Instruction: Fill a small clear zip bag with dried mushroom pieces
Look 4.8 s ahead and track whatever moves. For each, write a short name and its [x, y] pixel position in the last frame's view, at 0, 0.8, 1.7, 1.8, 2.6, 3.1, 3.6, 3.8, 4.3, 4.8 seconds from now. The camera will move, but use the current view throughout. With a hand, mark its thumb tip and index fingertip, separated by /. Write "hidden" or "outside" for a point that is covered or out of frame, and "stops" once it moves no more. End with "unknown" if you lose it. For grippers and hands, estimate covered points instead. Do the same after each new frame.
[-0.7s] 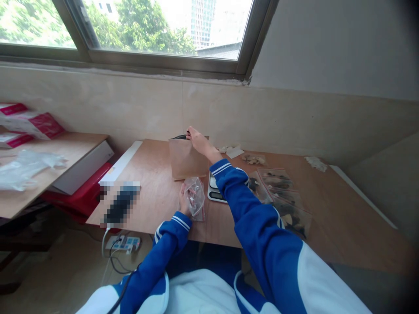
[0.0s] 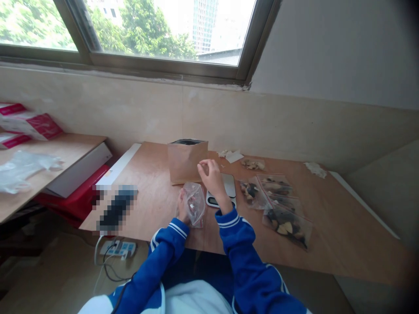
clear plastic zip bag: [194, 203] [197, 200] [188, 209] [189, 210] [186, 205] stops
small clear zip bag of dried mushroom pieces: [250, 193] [250, 193] [250, 193] [250, 193] [250, 193] [249, 190] [256, 187] [219, 195] [190, 201] [191, 206]
left hand: [185, 187]/[190, 193] [191, 187]/[195, 191] [180, 198]/[180, 194] [183, 201]/[180, 193] [197, 210]/[198, 198] [196, 204]/[196, 194] [210, 217]/[217, 212] [216, 217]/[220, 211] [195, 207]/[199, 205] [194, 207]/[197, 213]

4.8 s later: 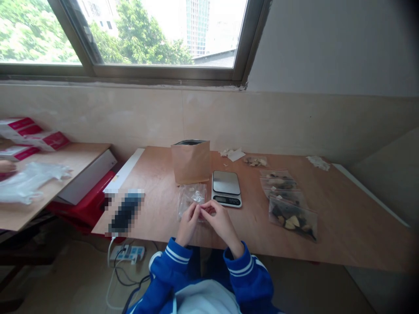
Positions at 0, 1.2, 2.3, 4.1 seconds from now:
small clear zip bag of dried mushroom pieces: [198, 203] [201, 226] [211, 235] [196, 191]
left hand: [201, 206]/[203, 212] [206, 222]/[208, 227] [211, 225]/[211, 234] [190, 186]/[196, 185]
right hand: [200, 208]/[201, 210] [207, 223]/[204, 225] [210, 223]/[210, 226] [192, 192]/[191, 188]

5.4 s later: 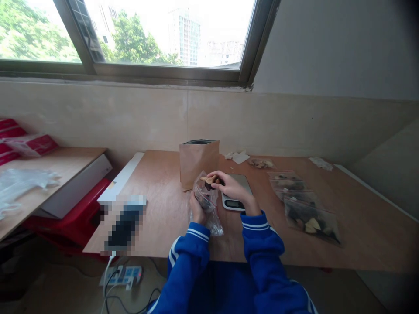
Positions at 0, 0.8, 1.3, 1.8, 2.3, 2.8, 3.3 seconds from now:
bunch of tan and dark dried mushroom pieces: [209, 181] [206, 134] [199, 140] hidden hidden hidden hidden
small brown dried mushroom piece: hidden hidden hidden hidden [219, 201] [223, 153] hidden
right hand: [212, 185]/[208, 178] [210, 140]/[206, 131] [199, 145]/[195, 140] [201, 143]/[198, 146] [219, 204]/[216, 198] [218, 156]/[217, 153] [208, 145]/[202, 144]

